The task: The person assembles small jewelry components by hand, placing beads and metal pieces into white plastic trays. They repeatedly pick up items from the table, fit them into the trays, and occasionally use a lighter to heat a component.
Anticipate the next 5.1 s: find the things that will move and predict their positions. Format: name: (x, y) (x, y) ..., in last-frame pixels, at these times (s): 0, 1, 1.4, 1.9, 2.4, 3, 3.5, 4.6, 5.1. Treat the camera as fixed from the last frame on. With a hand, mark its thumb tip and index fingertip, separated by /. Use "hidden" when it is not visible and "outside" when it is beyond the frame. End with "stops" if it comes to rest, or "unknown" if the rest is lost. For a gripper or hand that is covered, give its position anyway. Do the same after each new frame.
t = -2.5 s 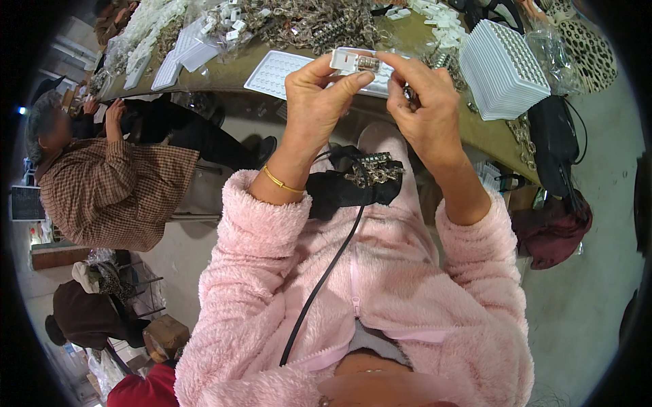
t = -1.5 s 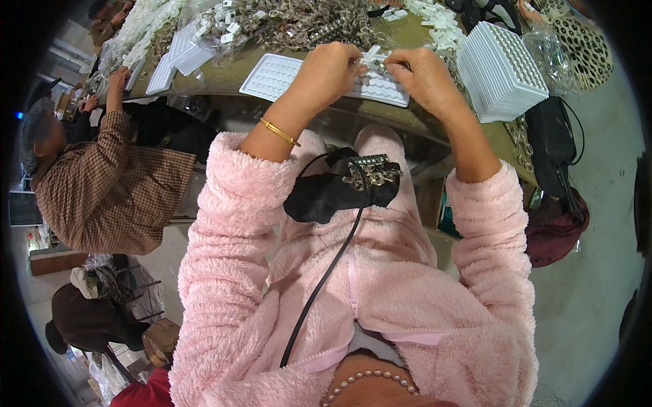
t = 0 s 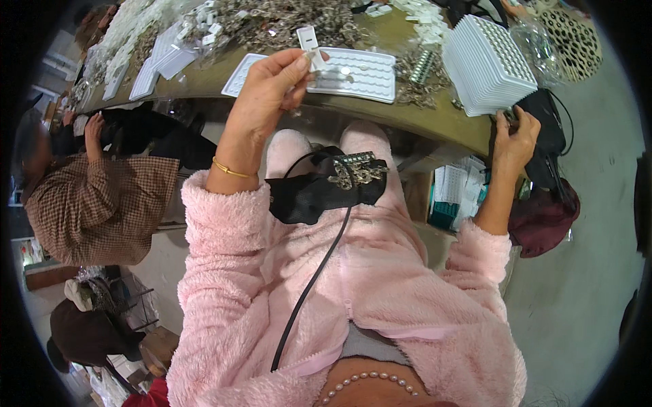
white hinged battery case: (311, 49) (314, 134) (304, 137) (312, 130) (354, 82) (370, 68) (374, 59) (415, 86) (415, 117)
single LED string with circuit board: (511, 122) (509, 136) stops
green circuit strip with LED strings: (419, 73) (419, 73) (419, 73) (420, 66) (419, 44) (407, 65) (410, 39) (416, 58) (432, 69)
left hand: (309, 57)/(325, 58) (308, 144)/(324, 143) (301, 148)/(318, 146) (310, 141)/(323, 139) (350, 93)/(360, 95) (370, 72)/(384, 84) (378, 71)/(388, 67) (396, 103)/(403, 82) (397, 135)/(404, 108)
right hand: (500, 113)/(516, 107) (462, 96)/(463, 92) (407, 63)/(416, 61) (422, 57)/(426, 52) (424, 28)/(428, 31) (415, 57)/(427, 60) (408, 46)/(416, 26) (429, 63)/(422, 48) (440, 62)/(434, 39)

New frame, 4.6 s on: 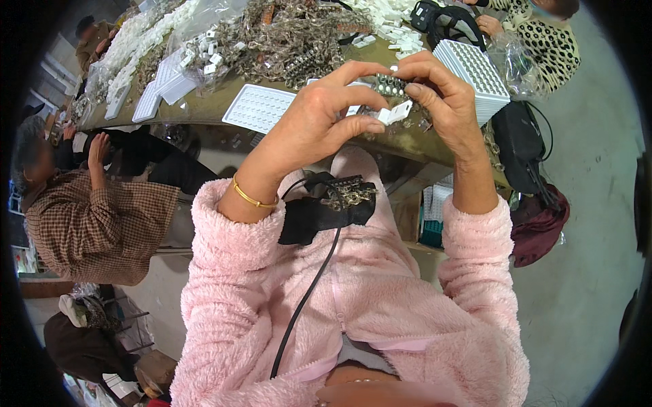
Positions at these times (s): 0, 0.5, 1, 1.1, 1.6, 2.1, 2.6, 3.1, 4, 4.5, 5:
white hinged battery case: (394, 113) (395, 141) (342, 100) (353, 109) (350, 121) (350, 124) (355, 132) (352, 133) (304, 104) (306, 121) (320, 140)
green circuit strip with LED strings: (392, 90) (405, 97) (387, 137) (378, 142) (373, 155) (375, 155) (372, 161) (360, 170) (391, 125) (386, 103) (403, 106)
single LED string with circuit board: hidden hidden hidden hidden hidden hidden hidden hidden (330, 138) (340, 151) (335, 163)
left hand: (378, 129)/(384, 110) (380, 157)/(385, 133) (337, 112)/(350, 113) (344, 119)/(355, 119) (345, 128)/(353, 128) (345, 132)/(351, 132) (352, 137)/(355, 139) (351, 147)/(354, 148) (309, 115)/(316, 118) (310, 139)/(320, 127) (330, 160)/(329, 141)
right hand: (407, 90)/(400, 78) (416, 89)/(410, 69) (389, 117)/(384, 102) (380, 121)/(376, 107) (377, 129)/(368, 114) (376, 135)/(368, 122) (371, 136)/(368, 123) (366, 162)/(373, 159) (391, 104)/(391, 95) (394, 84)/(388, 71) (338, 157)/(339, 145)

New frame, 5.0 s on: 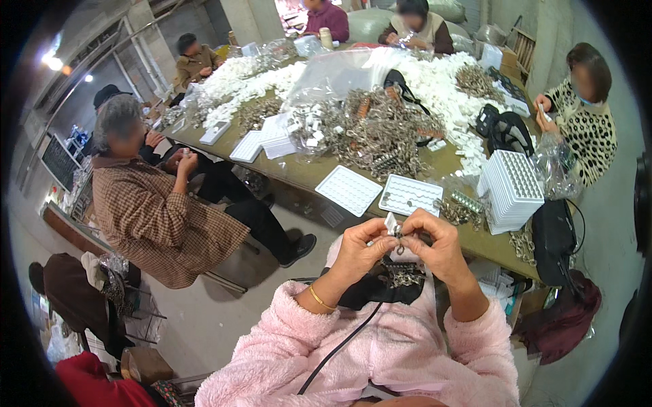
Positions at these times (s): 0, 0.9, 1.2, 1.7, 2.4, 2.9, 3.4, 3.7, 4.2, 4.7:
white hinged battery case: (392, 225) (301, 241) (291, 234) (301, 241) (322, 223) (348, 230) (359, 240) (361, 240) (365, 241) (365, 248)
single LED string with circuit board: (399, 244) (319, 250) (307, 237) (329, 261) (346, 236) (374, 252) (377, 264) (381, 258) (398, 256) (396, 253)
left hand: (396, 242)/(398, 227) (310, 251)/(299, 239) (300, 246)/(290, 236) (309, 250)/(317, 243) (325, 226)/(342, 226) (352, 236)/(368, 235) (359, 242)/(368, 237) (360, 239)/(371, 240) (373, 249)/(372, 240) (374, 256)/(370, 241)
right hand: (403, 240)/(406, 231) (318, 250)/(309, 247) (314, 240)/(309, 235) (345, 241)/(340, 232) (456, 198)/(457, 195) (417, 209)/(420, 197) (381, 258)/(380, 253) (385, 255)/(383, 250) (387, 252)/(390, 248) (390, 252)/(387, 252)

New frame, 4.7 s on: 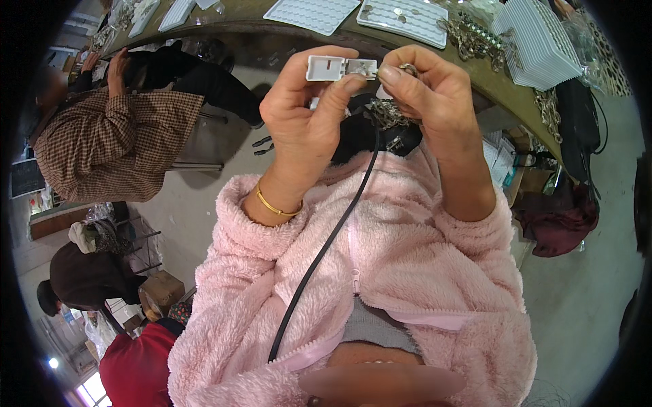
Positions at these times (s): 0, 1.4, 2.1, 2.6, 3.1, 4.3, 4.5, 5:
white hinged battery case: (342, 68) (338, 73) (324, 74) (336, 66) (332, 59) (319, 75) (311, 71) (323, 67)
single LED string with circuit board: (395, 74) (340, 104) (343, 103) (344, 102) (334, 103) (322, 107) (318, 110) (326, 108)
silver button battery: (401, 17) (401, 17) (400, 17) (399, 17) (377, 25) (318, 83) (310, 82) (322, 75)
left hand: (359, 79)/(348, 57) (341, 99)/(345, 82) (327, 93)/(339, 87) (338, 81)/(350, 80) (335, 75)/(347, 71) (317, 86)/(327, 86) (311, 83)/(320, 87) (323, 80)/(334, 79)
right hand: (385, 72)/(379, 73) (342, 102)/(346, 99) (415, 17)/(417, 14) (401, 21)/(396, 17) (378, 37)/(380, 26) (386, 36)/(380, 30) (403, 20)/(403, 18) (397, 23)/(400, 21)

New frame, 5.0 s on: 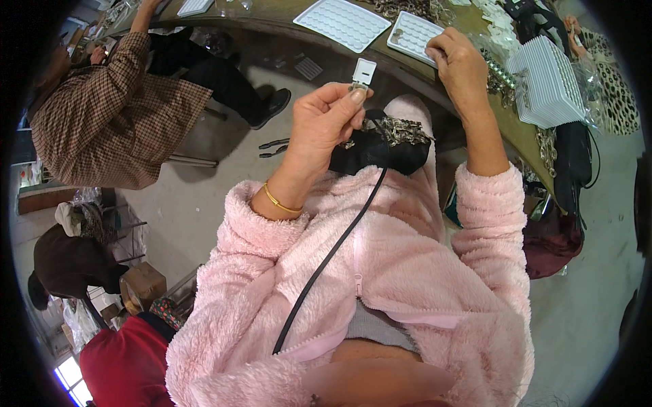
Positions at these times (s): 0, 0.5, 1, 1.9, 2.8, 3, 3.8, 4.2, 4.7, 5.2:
white hinged battery case: (362, 79) (389, 77) (389, 82) (413, 102) (411, 102) (412, 102) (400, 107) (392, 107) (389, 86) (397, 95)
single LED string with circuit board: (359, 120) (382, 124) (382, 128) (399, 137) (401, 130) (404, 127) (404, 134) (394, 129) (382, 112) (370, 109)
silver button battery: (359, 88) (387, 87) (385, 91) hidden hidden hidden hidden hidden hidden hidden
left hand: (361, 93)/(369, 93) (387, 97)/(395, 91) (388, 103)/(392, 95) (404, 117)/(410, 119) (396, 92)/(404, 115) (395, 97)/(404, 117) (389, 104)/(400, 111) (378, 105)/(391, 110) (381, 89)/(390, 87) (398, 95)/(399, 91)
right hand: (429, 48)/(432, 46) (405, 85)/(405, 76) (399, 94)/(403, 90) (413, 95)/(408, 91) (414, 105)/(414, 92) (411, 104)/(414, 91) (478, 33)/(479, 28) (478, 37)/(475, 36) (447, 46)/(444, 50) (419, 93)/(423, 91)

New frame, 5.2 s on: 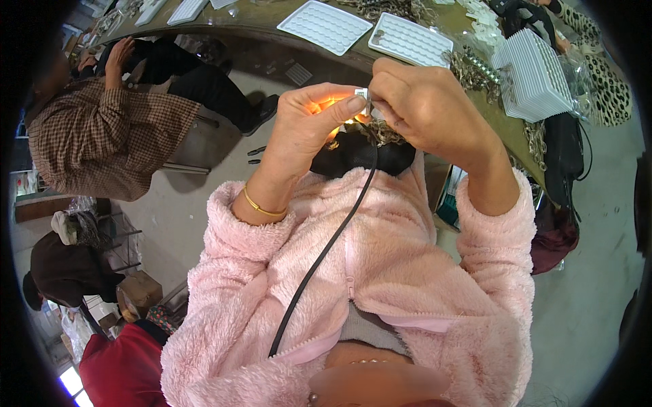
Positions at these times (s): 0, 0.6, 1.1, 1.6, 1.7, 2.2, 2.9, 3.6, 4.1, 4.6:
white hinged battery case: (362, 100) (360, 98) (321, 89) (286, 101) (295, 107) (334, 104) hidden hidden hidden hidden
single LED string with circuit board: (334, 117) (345, 130) (326, 118) (300, 127) (305, 136) (311, 134) hidden hidden hidden hidden
green circuit strip with LED strings: (383, 132) (383, 132) (383, 132) (383, 132) (383, 132) (378, 135) (433, 147) (433, 159) (426, 175) (432, 171)
left hand: (361, 100)/(365, 95) (353, 97)/(363, 98) (302, 85)/(334, 79) (275, 68)/(301, 91) (298, 76)/(314, 97) (336, 89)/(341, 94) outside outside (446, 16)/(441, 12) outside
right hand: (383, 97)/(386, 94) (373, 103)/(379, 96) (395, 86)/(399, 84) (478, 48)/(478, 42) (455, 59)/(456, 55) (375, 125)/(376, 117) (441, 145)/(442, 126) (430, 157)/(433, 128) (423, 172)/(422, 149) (431, 169)/(433, 149)

